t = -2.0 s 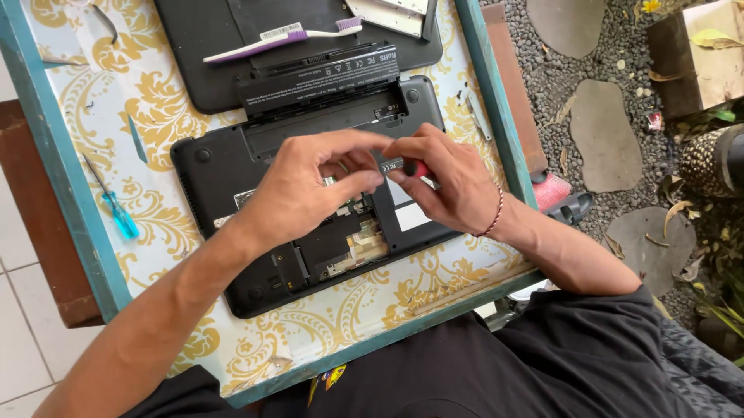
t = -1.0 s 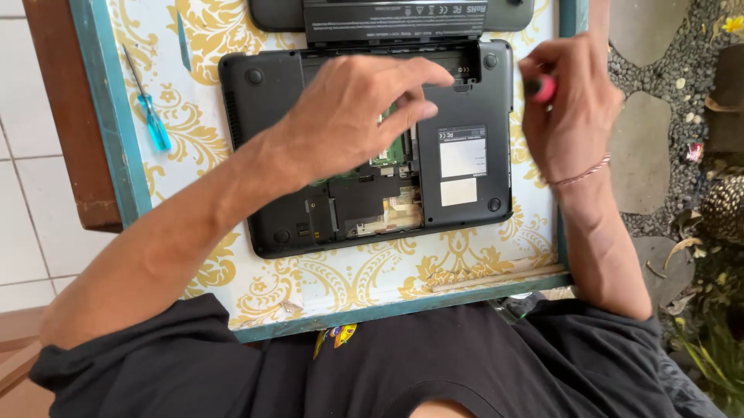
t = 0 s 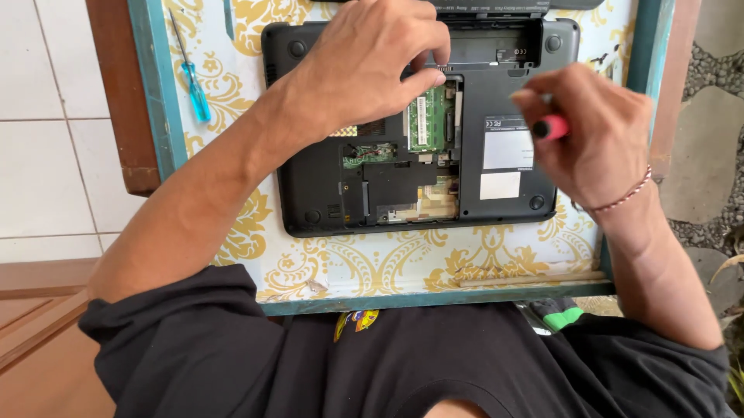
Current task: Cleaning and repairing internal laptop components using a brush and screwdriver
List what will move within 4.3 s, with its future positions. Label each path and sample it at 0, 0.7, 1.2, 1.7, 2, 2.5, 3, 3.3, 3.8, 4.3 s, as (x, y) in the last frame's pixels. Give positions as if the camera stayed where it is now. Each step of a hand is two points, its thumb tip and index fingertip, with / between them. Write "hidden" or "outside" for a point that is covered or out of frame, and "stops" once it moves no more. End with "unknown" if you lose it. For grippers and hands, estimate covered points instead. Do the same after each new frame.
red-handled screwdriver: (551, 128) (468, 168) (469, 168) (506, 119) (513, 112) (517, 106) (529, 100) (533, 114) (630, 67) (713, 59)
green RAM module: (427, 120) (427, 120) (427, 120) (431, 117) (437, 123) (435, 118) (445, 103) (469, 86) (586, 11) (670, 29)
left hand: (439, 78)/(430, 67) (417, 76)/(418, 74) (415, 72)/(415, 75) (446, 144)/(429, 79) (436, 154)/(430, 87) (435, 154)/(425, 86) (459, 149)/(457, 67) (476, 127)/(502, 46) (500, 106)/outside (454, 87)/(452, 58)
right hand: (528, 97)/(533, 99) (468, 154)/(428, 149) (466, 154)/(427, 153) (513, 112)/(474, 103) (524, 110)/(483, 96) (523, 103)/(489, 89) (528, 92)/(498, 76) (488, 104)/(495, 90) (605, 41)/(599, 42) (676, 33)/(693, 63)

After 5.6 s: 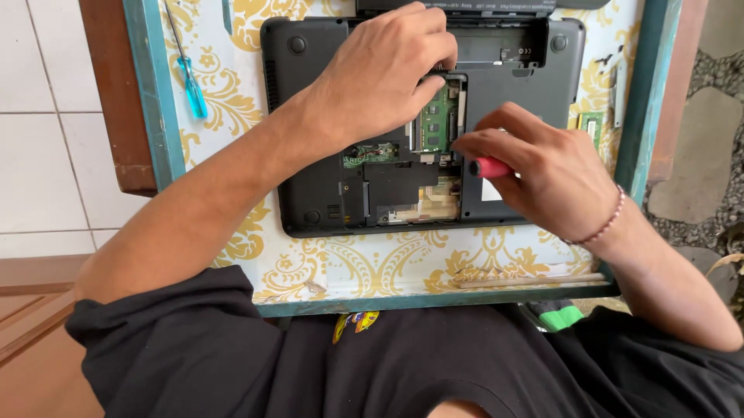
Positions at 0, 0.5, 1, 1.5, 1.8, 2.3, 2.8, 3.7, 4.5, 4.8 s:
red-handled screwdriver: (489, 167) (479, 174) (474, 177) (502, 164) (510, 142) (529, 125) (556, 113) (521, 93) (490, 88) (491, 92)
green RAM module: (435, 122) (435, 122) (435, 122) (435, 122) (437, 120) (445, 117) (462, 110) (448, 95) (459, 83) (475, 60)
left hand: (434, 73)/(437, 69) (433, 73)/(424, 75) (433, 76)/(421, 77) (440, 77)/(424, 78) (447, 143)/(445, 73) (449, 147)/(446, 76) (461, 150)/(472, 78) (438, 129)/(468, 68) (438, 121)/(477, 50) (464, 93)/(473, 40)
right hand: (482, 152)/(463, 143) (485, 155)/(439, 146) (482, 155)/(440, 149) (490, 135)/(462, 134) (517, 130)/(478, 120) (527, 106)/(499, 97) (544, 86)/(523, 78) (518, 89)/(495, 65) (487, 74)/(483, 57) (487, 73)/(486, 64)

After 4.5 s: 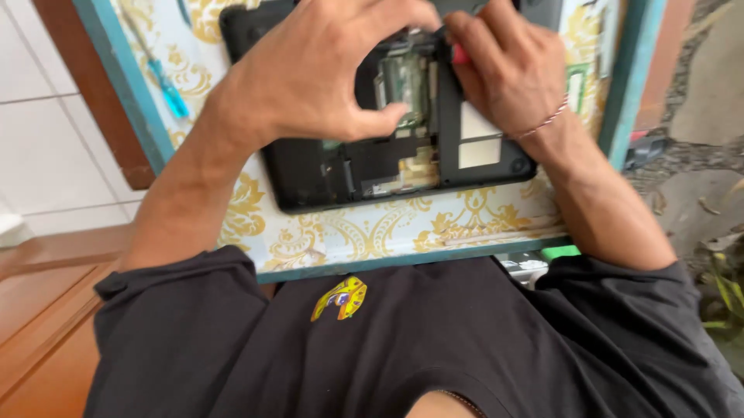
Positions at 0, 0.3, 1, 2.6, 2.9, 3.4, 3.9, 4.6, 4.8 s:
red-handled screwdriver: (459, 55) (460, 59) (486, 36) outside (597, 29) (509, 60) (476, 83) (479, 83) (495, 59)
green RAM module: (415, 67) (432, 39) (413, 47) (381, 48) (379, 28) outside outside outside (352, 2)
purple and white toothbrush: hidden hidden hidden hidden (520, 4) (470, 9) (432, 39) (439, 34) (462, 1)
left hand: (400, 104)/(429, 32) (426, 70)/(431, 13) (411, 77)/(413, 1) (383, 57)/(389, 22) (376, 37)/(384, 3) (341, 10)/outside (338, 13)/outside (342, 9)/outside (339, 10)/outside
right hand: (456, 39)/(450, 21) (456, 38)/(453, 29) (433, 37)/(444, 29) outside outside (479, 18)/outside (472, 45)/(424, 28) (473, 48)/(431, 25) (484, 19)/outside

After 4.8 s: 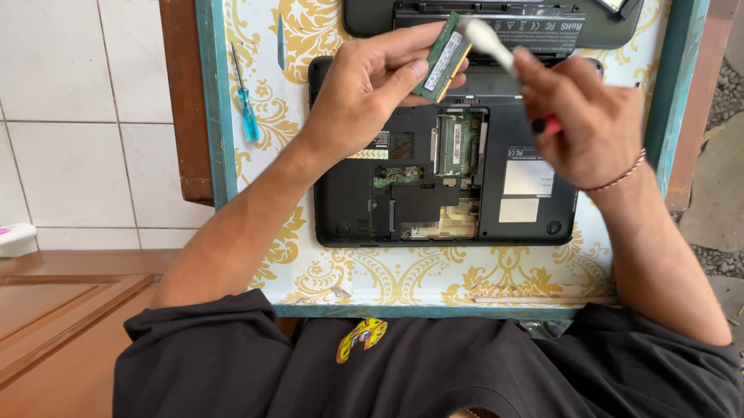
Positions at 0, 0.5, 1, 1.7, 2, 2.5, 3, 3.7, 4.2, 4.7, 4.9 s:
red-handled screwdriver: (548, 125) (541, 126) (544, 121) (517, 145) (523, 142) (542, 123) (517, 135) (548, 112) (511, 134) (500, 142) (525, 121)
green RAM module: (444, 59) (448, 65) (451, 57) (452, 43) (454, 43) (462, 57) (458, 49) (472, 77) (451, 51) (446, 42) (456, 59)
purple and white toothbrush: (522, 77) (515, 74) (520, 67) (489, 101) (487, 96) (523, 83) (495, 105) (536, 74) (492, 97) (482, 105) (512, 79)
left hand: (426, 66)/(455, 29) (432, 63)/(462, 33) (432, 63)/(461, 22) (421, 49)/(454, 17) (427, 44)/(459, 14) (441, 57)/(471, 21) (438, 53)/(471, 3) (450, 79)/(487, 35) (430, 57)/(464, 3) (425, 45)/outside (439, 57)/(473, 9)
right hand: (538, 93)/(520, 57) (533, 92)/(515, 57) (535, 82)/(522, 49) (506, 111)/(485, 87) (526, 119)/(486, 80) (530, 112)/(523, 75) (511, 127)/(486, 101) (539, 105)/(528, 68) (505, 128)/(493, 106) (497, 136)/(482, 112) (516, 116)/(514, 83)

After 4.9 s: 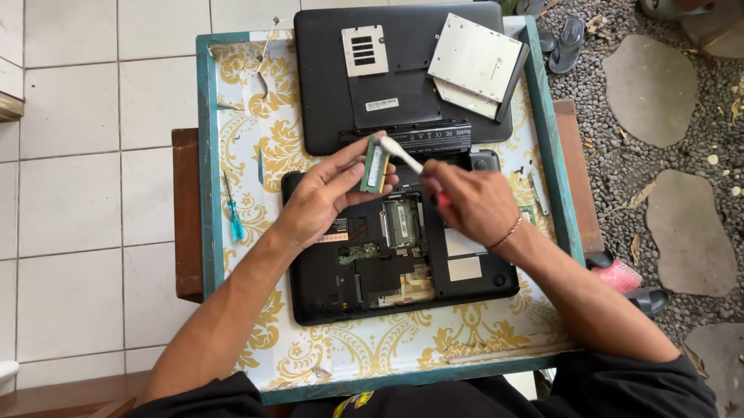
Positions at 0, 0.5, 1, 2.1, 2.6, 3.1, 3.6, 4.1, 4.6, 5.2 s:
red-handled screwdriver: (442, 200) (446, 201) (444, 204) (454, 192) (440, 224) (443, 212) (444, 200) (437, 209) (436, 211) (444, 195)
purple and white toothbrush: (424, 173) (428, 173) (428, 176) (433, 166) (410, 202) (416, 188) (423, 174) (414, 186) (415, 184) (424, 169)
left hand: (362, 166)/(381, 135) (362, 168)/(381, 134) (361, 164)/(378, 133) (366, 167)/(382, 137) (362, 162)/(374, 129) (369, 167)/(384, 150) (358, 165)/(380, 144) stops
right hand: (435, 197)/(426, 176) (437, 197)/(432, 175) (435, 201)/(430, 176) (443, 187)/(435, 165) (413, 213)/(411, 201) (423, 196)/(418, 184) (434, 194)/(423, 173) (429, 203)/(417, 185) (428, 205)/(419, 185) (429, 189)/(426, 167)

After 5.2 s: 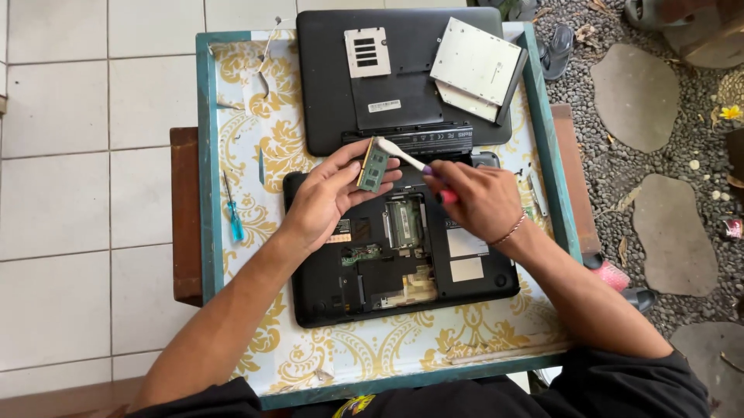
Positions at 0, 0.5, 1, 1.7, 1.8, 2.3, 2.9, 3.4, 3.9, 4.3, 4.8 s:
red-handled screwdriver: (446, 196) (427, 221) (438, 208) (436, 210) (443, 201) (437, 204) (449, 195) (439, 222) (543, 156) (474, 196) (590, 201)
green RAM module: (373, 166) (372, 163) (378, 174) (371, 170) (372, 172) (372, 167) (370, 170) (374, 163) (389, 169) (417, 189) (536, 211)
purple and white toothbrush: (427, 170) (403, 197) (417, 181) (414, 184) (422, 174) (414, 181) (430, 171) (413, 199) (524, 123) (447, 180) (559, 185)
left hand: (358, 165)/(380, 142) (353, 158)/(378, 145) (358, 161)/(382, 150) (360, 161)/(378, 148) (361, 161)/(380, 149) (352, 163)/(373, 146) (355, 161)/(377, 142) (361, 169)/(375, 139) (380, 180)/(379, 154) (409, 208)/(403, 177) (430, 235)/(426, 188)
right hand: (432, 190)/(428, 168) (416, 216)/(409, 195) (427, 201)/(422, 182) (425, 204)/(418, 181) (430, 193)/(426, 172) (424, 196)/(418, 174) (431, 185)/(434, 170) (421, 211)/(423, 199) (517, 131)/(519, 145) (434, 196)/(444, 174) (541, 204)/(556, 210)

